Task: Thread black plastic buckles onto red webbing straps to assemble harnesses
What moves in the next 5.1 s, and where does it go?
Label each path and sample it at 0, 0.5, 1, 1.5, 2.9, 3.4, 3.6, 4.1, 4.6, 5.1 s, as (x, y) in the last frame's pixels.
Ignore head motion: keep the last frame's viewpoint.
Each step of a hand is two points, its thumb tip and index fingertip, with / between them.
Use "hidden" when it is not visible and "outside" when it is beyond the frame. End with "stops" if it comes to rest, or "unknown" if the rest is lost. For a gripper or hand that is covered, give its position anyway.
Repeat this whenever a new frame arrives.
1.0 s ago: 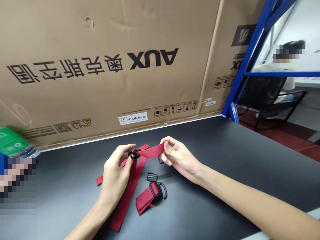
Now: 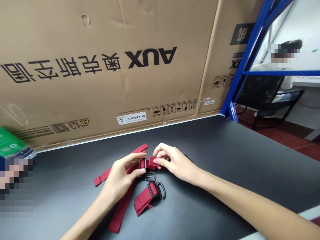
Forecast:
red webbing strap with buckles: (150, 163) (146, 168) (142, 165) (146, 160) (149, 168) (146, 167) (145, 168) (146, 166) (145, 162) (146, 159)
black plastic slider buckle: (143, 164) (149, 168) (147, 161) (142, 165) hidden (149, 165) (148, 167) (150, 164) (150, 160) (153, 158)
left hand: (147, 169)/(147, 157) (151, 174)/(153, 162) (149, 167)/(149, 160) (145, 167)/(147, 162) (152, 174)/(156, 154) (155, 171)/(156, 153) (157, 171)/(156, 154) (151, 168)/(155, 158) (148, 163)/(149, 157) (144, 164)/(145, 154)
right hand: (153, 160)/(154, 161) (146, 168)/(153, 167) (146, 162)/(152, 163) (156, 148)/(159, 152) (150, 166)/(153, 171) (148, 162)/(154, 163) (146, 163)/(153, 165) (147, 165)/(154, 162) (146, 168)/(146, 161) (150, 167)/(150, 159)

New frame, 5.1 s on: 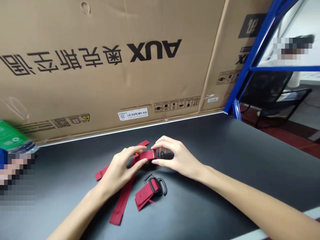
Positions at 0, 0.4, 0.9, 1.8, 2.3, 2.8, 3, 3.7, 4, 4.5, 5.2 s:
red webbing strap with buckles: (147, 155) (140, 162) (143, 153) stops
red webbing strap: (122, 160) (122, 160) (122, 160) (122, 160) (129, 153) (131, 146) (151, 149) (170, 149) (164, 157) (163, 158) (158, 163)
red webbing strap: (125, 195) (125, 195) (118, 190) (107, 183) (106, 184) stops
folded red strap with buckles: (150, 192) (150, 192) (140, 176) (134, 174) (131, 173) stops
black plastic slider buckle: (161, 155) (161, 155) (161, 155) (154, 169) (154, 170) (154, 170) (154, 170) (150, 163) (148, 161) (144, 160) (143, 157)
black plastic hook buckle: (188, 157) (188, 157) (168, 162) (161, 160) (160, 162) (160, 162) (160, 162) (160, 162) (160, 162) (160, 162) hidden
left hand: (145, 160)/(146, 150) (147, 164)/(150, 160) (146, 169)/(149, 173) (155, 172)/(155, 168) (130, 152)/(135, 152) (130, 147)/(135, 148) (148, 164)/(154, 161) (149, 166)/(150, 156) (147, 162)/(151, 155) (143, 164)/(147, 156) (143, 159)/(147, 154)
right hand: (151, 163)/(151, 155) (179, 149)/(186, 149) (166, 164)/(170, 161) (159, 160)/(158, 161) (162, 149)/(158, 158) (152, 154)/(147, 156) (151, 154)/(148, 158) (158, 145)/(160, 144) (156, 159)/(155, 161) (158, 157)/(155, 158) (153, 152)/(152, 157)

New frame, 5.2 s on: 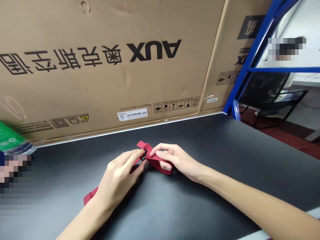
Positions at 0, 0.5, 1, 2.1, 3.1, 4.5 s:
red webbing strap: (159, 164) (157, 174) (150, 159) (151, 166) (155, 177) (126, 184)
black plastic slider buckle: (143, 157) (151, 156) (152, 158) (148, 160) hidden hidden
black plastic hook buckle: hidden hidden hidden hidden (164, 158) (155, 154)
left hand: (144, 160)/(147, 155) (147, 174)/(154, 168) (138, 149)/(136, 161) (142, 162)/(147, 164) (147, 184)/(153, 192) (151, 163)/(152, 172)
right hand: (153, 152)/(152, 158) (150, 158)/(146, 160) (150, 156)/(152, 164) (146, 161)/(151, 174) (163, 161)/(161, 160) (153, 151)/(157, 162)

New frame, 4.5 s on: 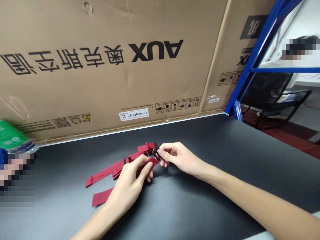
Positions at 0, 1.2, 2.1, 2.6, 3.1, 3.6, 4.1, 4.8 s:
red webbing strap: (127, 183) (135, 177) (153, 165) (154, 161) (153, 164) (153, 160) (149, 168) (152, 164)
black plastic slider buckle: hidden (110, 186) (139, 168) (152, 161) (155, 164) (155, 159) (152, 165) (152, 164)
left hand: (153, 163)/(154, 172) (154, 169)/(158, 160) (147, 165)/(148, 157) (146, 164)/(156, 153) (150, 166)/(160, 157) (156, 165)/(157, 158) (153, 165)/(155, 162) (154, 169)/(153, 166)
right hand: (155, 151)/(159, 162) (152, 164)/(156, 171) (155, 162)/(156, 168) (154, 157)/(159, 164) (150, 162)/(159, 165) (155, 157)/(161, 162) (155, 162)/(158, 170) (153, 169)/(151, 166)

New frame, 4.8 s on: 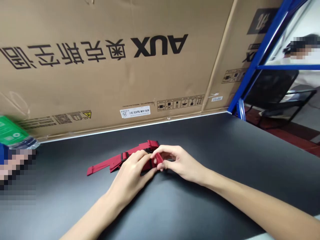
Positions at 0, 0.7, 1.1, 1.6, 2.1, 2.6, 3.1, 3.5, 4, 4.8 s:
red webbing strap: (154, 161) (150, 163) (150, 165) (150, 164) (151, 159) (151, 170) (150, 166) (146, 164) stops
black plastic slider buckle: (153, 162) (153, 161) (154, 163) (155, 162) (155, 157) (155, 168) (158, 164) (153, 163) stops
black plastic hook buckle: hidden hidden hidden hidden hidden hidden hidden hidden (202, 169) (162, 157)
left hand: (155, 167)/(154, 164) (157, 167)/(152, 159) (158, 170)/(159, 158) (159, 167)/(159, 156) (152, 161)/(154, 154) (146, 175)/(149, 169) (138, 166)/(138, 169) (129, 149)/(133, 152) (131, 154)/(131, 159) (133, 155)/(134, 160)
right hand: (154, 166)/(152, 164) (153, 159)/(158, 161) (152, 161)/(158, 162) (152, 158)/(159, 160) (151, 166)/(149, 155) (152, 178)/(154, 169) (158, 171)/(158, 165) (156, 157)/(154, 147) (206, 174)/(203, 167) (159, 162)/(169, 156)

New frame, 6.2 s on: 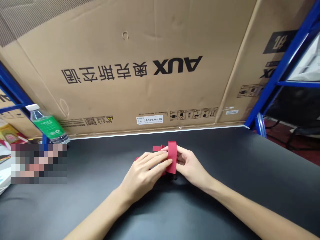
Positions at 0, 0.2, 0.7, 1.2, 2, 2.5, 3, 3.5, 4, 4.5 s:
red webbing strap: (158, 169) (158, 169) (158, 169) (158, 169) (164, 158) stops
red webbing strap: (172, 156) (171, 155) (172, 152) (173, 155) (172, 149) (171, 149) stops
black plastic slider buckle: hidden hidden hidden hidden hidden (148, 160) hidden hidden hidden (160, 168)
left hand: (164, 167)/(172, 163) (163, 166)/(170, 162) (161, 164)/(166, 164) (156, 169)/(149, 176) (151, 165)/(145, 167) (146, 164)/(143, 167) (158, 170)/(157, 171) (158, 171)/(158, 169) (158, 171)/(159, 169) (161, 171)/(161, 166)
right hand: (163, 165)/(158, 153) (162, 162)/(159, 153) (169, 147)/(166, 153) (169, 152)/(170, 161) (167, 157)/(171, 167) (166, 158)/(171, 168) (166, 158)/(173, 169) (166, 159)/(172, 168) (166, 159)/(172, 168) (168, 151)/(174, 163)

